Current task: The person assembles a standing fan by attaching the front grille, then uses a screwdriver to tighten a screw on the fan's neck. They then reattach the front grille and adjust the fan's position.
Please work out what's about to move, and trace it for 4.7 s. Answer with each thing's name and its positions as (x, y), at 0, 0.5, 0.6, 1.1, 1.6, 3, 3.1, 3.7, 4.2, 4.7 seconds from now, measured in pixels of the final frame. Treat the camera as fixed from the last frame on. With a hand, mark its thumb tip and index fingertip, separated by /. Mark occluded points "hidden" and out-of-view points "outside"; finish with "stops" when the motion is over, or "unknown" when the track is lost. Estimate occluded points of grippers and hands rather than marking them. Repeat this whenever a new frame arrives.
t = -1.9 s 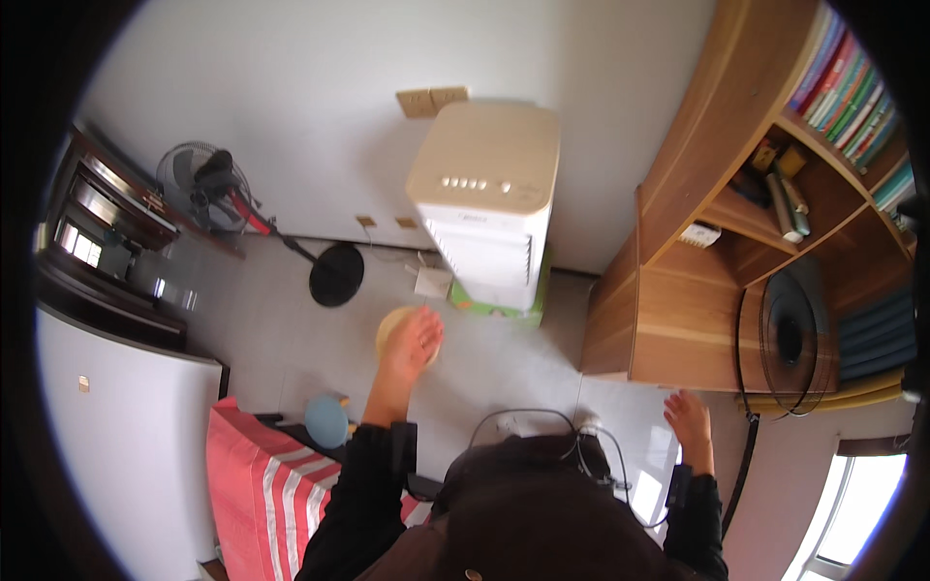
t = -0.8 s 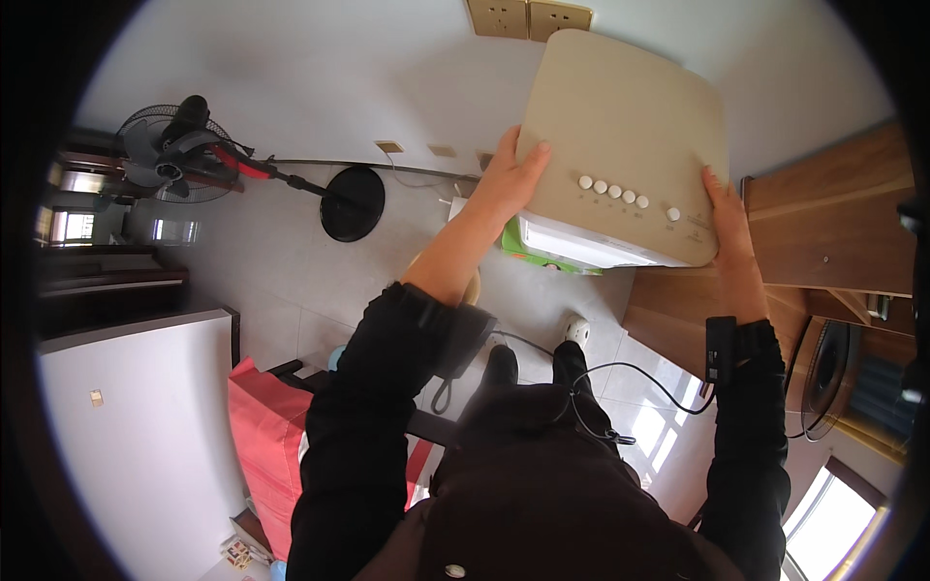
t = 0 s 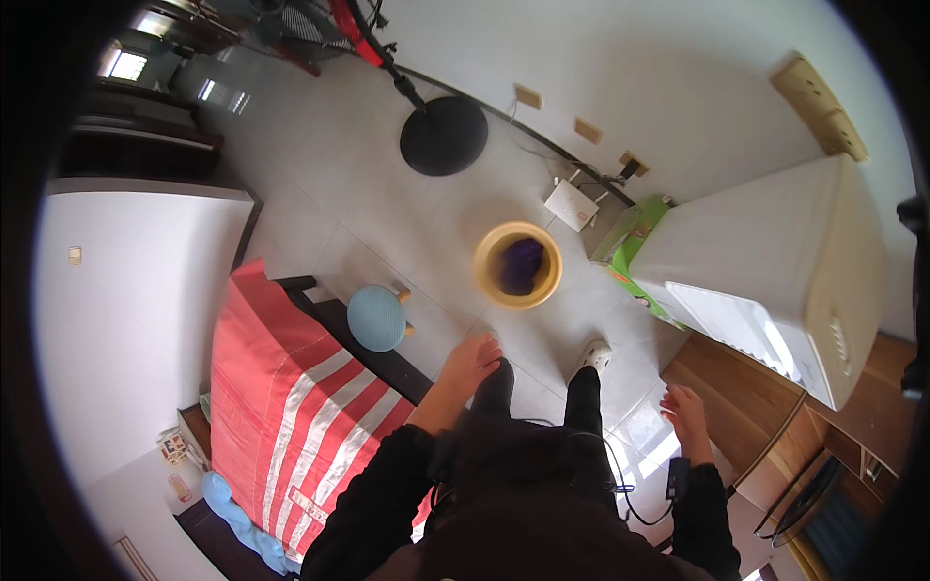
black and orange screwdriver: hidden hidden hidden hidden (622, 355) (705, 577) (713, 577) (770, 536) outside (769, 578)
black plastic fan rim ring: (804, 496) (804, 496) (804, 496) (804, 496) (804, 496) (804, 496) (804, 496) (799, 496) (811, 539) (812, 537)
round black wire fan grille: (811, 494) (811, 494) (811, 494) (811, 494) (811, 494) (811, 494) (811, 494) (817, 502) (817, 523) (817, 523)
left hand: (482, 338)/(489, 336) (479, 330)/(486, 330) (482, 333)/(491, 332) (464, 302)/(473, 296) (496, 323)/(501, 324) (748, 532)/(756, 527) (750, 528)/(758, 523) (741, 531)/(746, 524) (783, 562)/(791, 560) (793, 559)/(801, 558)
right hand: (675, 389)/(670, 388) (586, 284)/(585, 280) (584, 282)/(583, 271) (564, 276)/(560, 271) (622, 366)/(628, 364) (703, 573)/(699, 571) (712, 572)/(707, 572) (774, 528)/(770, 528) outside outside/(771, 580)

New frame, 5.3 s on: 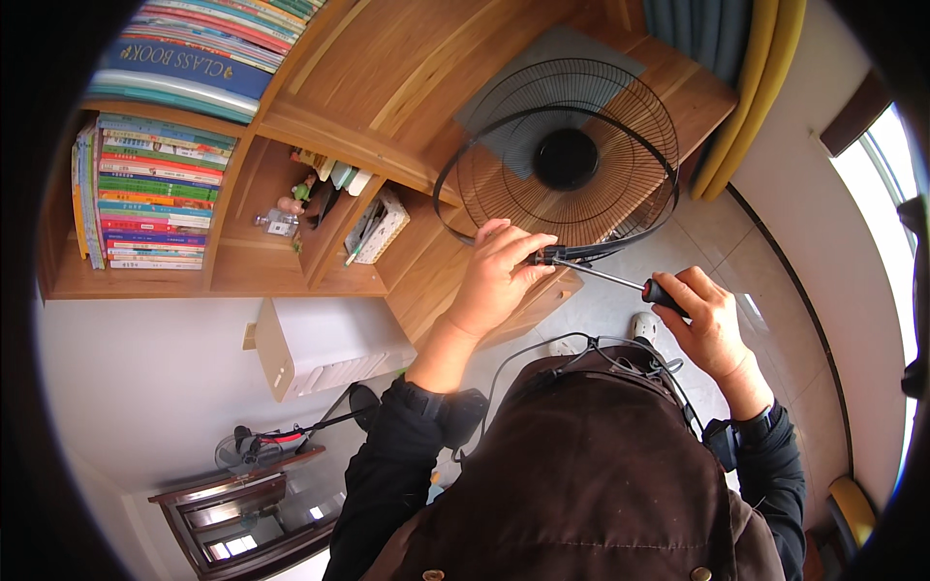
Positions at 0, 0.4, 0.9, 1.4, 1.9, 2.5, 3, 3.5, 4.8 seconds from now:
black and orange screwdriver: (645, 289) (652, 278) (651, 278) (653, 286) (690, 229) (659, 220) (712, 271) (651, 215) (609, 406)
black plastic fan rim ring: (555, 184) (555, 185) (550, 179) (550, 182) (547, 161) (558, 153) (499, 53) (401, 150) (470, 444)
round black wire fan grille: (565, 158) (565, 158) (565, 158) (565, 158) (565, 158) (560, 166) (599, 216) (567, 150) (539, 181)
left hand: (549, 269)/(551, 239) (553, 272)/(558, 245) (553, 266)/(557, 237) (562, 269)/(566, 245) (539, 236)/(541, 205) (547, 224)/(547, 206) (457, 78)/(443, 74) (174, 369)/(180, 309) (372, 529)/(365, 488)
right hand: (661, 310)/(662, 280) (672, 293)/(674, 276) (667, 299)/(676, 275) (664, 285)/(668, 306) (681, 249)/(683, 255) (635, 220)/(640, 217) (688, 285)/(692, 271) (628, 211)/(624, 221) (548, 425)/(569, 409)

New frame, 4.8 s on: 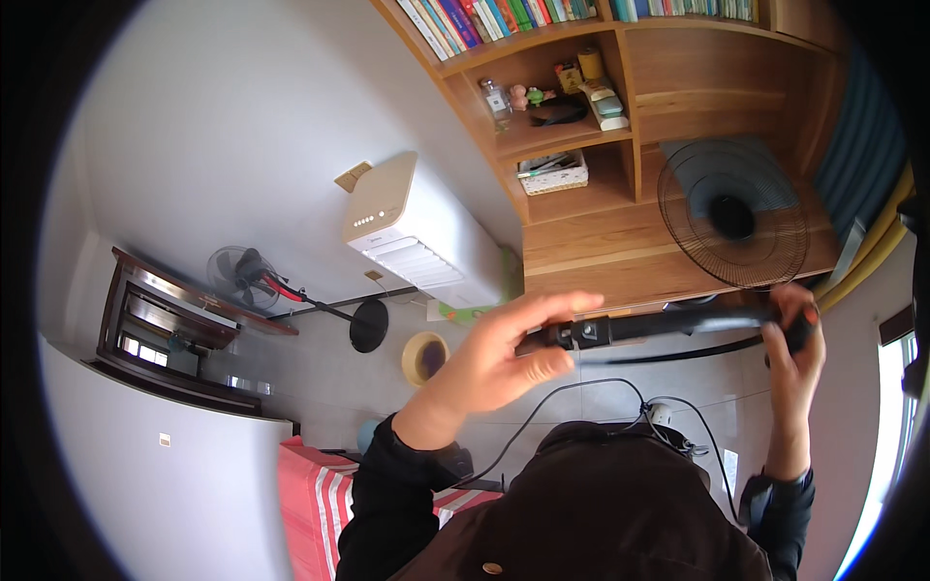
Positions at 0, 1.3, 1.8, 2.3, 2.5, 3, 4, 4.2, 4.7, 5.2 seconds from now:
black and orange screwdriver: (814, 302) (717, 182) (748, 237) (787, 355) (785, 401) (787, 406) (800, 413) (792, 412) (774, 402) (779, 411)
black plastic fan rim ring: (661, 334) (564, 261) (653, 248) (692, 350) (711, 379) (692, 352) (720, 386) (689, 368) (679, 379) (676, 389)
left hand: (573, 349)/(583, 304) (541, 245)/(504, 162) (609, 304)/(590, 218) (674, 398)/(681, 340) (679, 414)/(680, 357) (683, 417)/(689, 366) (692, 431)/(699, 382) (688, 419)/(705, 379) (683, 408)/(686, 376) (684, 413)/(695, 382)
right hand: (762, 319)/(779, 311) (697, 261)/(693, 232) (741, 297)/(738, 275) (778, 379)/(803, 337) (791, 413)/(809, 382) (802, 415)/(812, 387) (806, 427)/(823, 389) (802, 431)/(812, 392) (788, 416)/(796, 386) (788, 426)/(801, 403)

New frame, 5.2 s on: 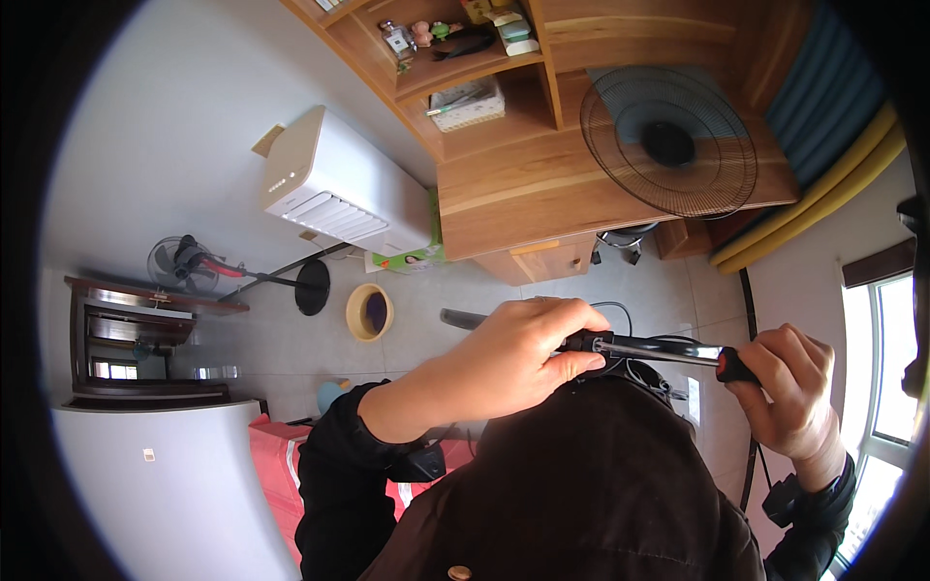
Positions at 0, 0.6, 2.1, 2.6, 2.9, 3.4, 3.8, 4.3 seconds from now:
black and orange screwdriver: (719, 363) (706, 375) (693, 396) (703, 391) (705, 385) (716, 367) (709, 365) (691, 357)
black plastic fan rim ring: (581, 336) (571, 337) (583, 337) (599, 331) (595, 316) (585, 309) (582, 313) (630, 329)
left hand: (595, 364)/(604, 327) (589, 379)/(595, 348) (594, 382)/(615, 340) (582, 359)/(580, 337) (583, 351)/(582, 333) (582, 336)/(580, 318) (582, 336)/(579, 320) (576, 331)/(573, 320)
right hand: (733, 381)/(747, 357) (716, 397)/(730, 365) (699, 408)/(693, 400) (711, 405)/(704, 394) (713, 396)/(705, 384) (714, 390)/(729, 355) (709, 382)/(719, 351) (701, 376)/(702, 356)

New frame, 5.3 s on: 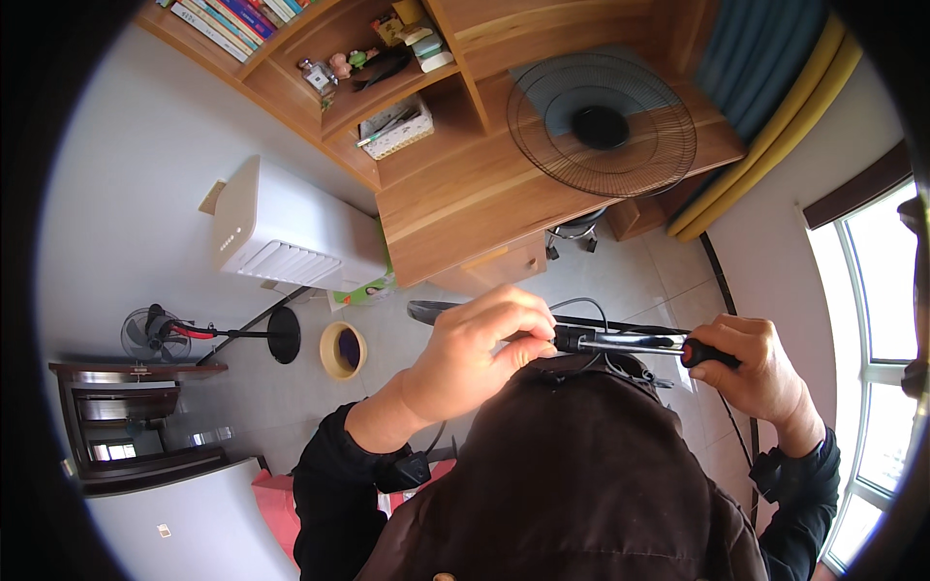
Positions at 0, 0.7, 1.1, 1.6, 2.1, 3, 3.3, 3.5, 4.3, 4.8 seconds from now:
black and orange screwdriver: (684, 352) (639, 307) (600, 273) (477, 282) (427, 267) (478, 188) (472, 184) (466, 190) (478, 164) (505, 165)
black plastic fan rim ring: (557, 328) (509, 325) (491, 321) (406, 328) (381, 336) (403, 272) (395, 268) (401, 272) (414, 264) (419, 249)
left hand: (550, 345)/(544, 333) (512, 339)/(500, 327) (486, 344)/(471, 334) (405, 345)/(388, 338) (387, 346)/(367, 340) (412, 278)/(395, 268) (405, 274)/(388, 268) (408, 281)/(392, 274) (409, 277)/(392, 268) (426, 259)/(410, 252)
right hand: (687, 376)/(696, 342) (657, 321)/(653, 296) (627, 296)/(625, 256) (535, 291)/(534, 250) (493, 260)/(491, 228) (528, 205)/(524, 182) (526, 206)/(512, 170) (522, 208)/(507, 178) (534, 183)/(503, 150) (536, 173)/(543, 173)

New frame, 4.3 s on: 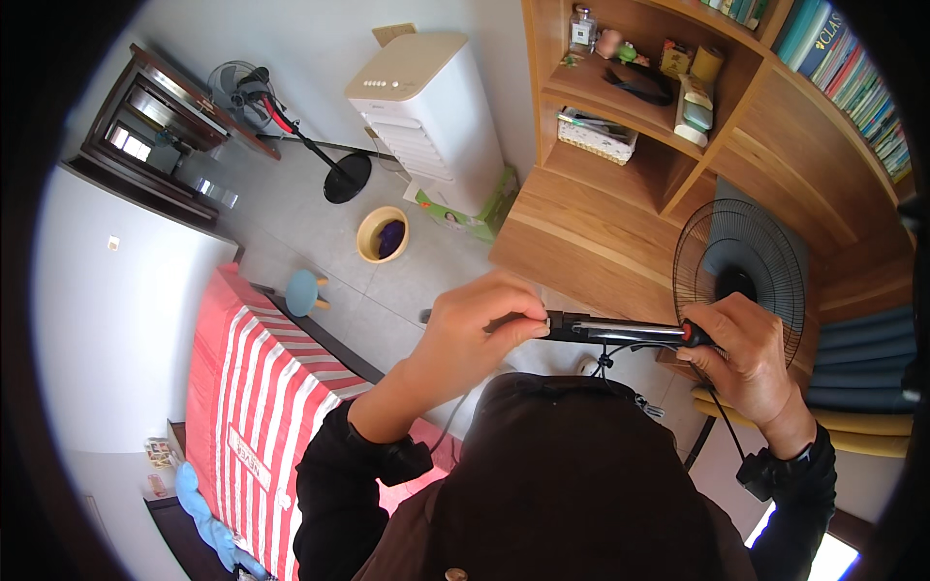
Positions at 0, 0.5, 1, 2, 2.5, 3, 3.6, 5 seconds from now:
black and orange screwdriver: (684, 333) (696, 353) (703, 352) (641, 270) (618, 265) (597, 264) (628, 235) hidden
black plastic fan rim ring: (555, 325) (572, 322) (582, 315) (416, 296) (430, 264) (495, 294) (439, 307) (275, 287)
round black wire fan grille: (735, 289) (735, 289) (735, 289) (735, 289) (735, 289) (735, 289) (735, 289) (595, 288)
left hand: (540, 327)/(537, 313) (568, 332)/(564, 320) (579, 335)/(595, 302) (338, 293)/(330, 271) (346, 237)/(336, 221) (421, 270)/(415, 247) (375, 325)/(368, 306) (246, 308)/(238, 297)
right hand: (686, 355)/(697, 316) (697, 358)/(697, 353) (704, 335)/(692, 364) (637, 283)/(644, 264) (682, 353)/(700, 319) (596, 307)/(599, 273) (615, 252)/(621, 238) (692, 375)/(723, 312)

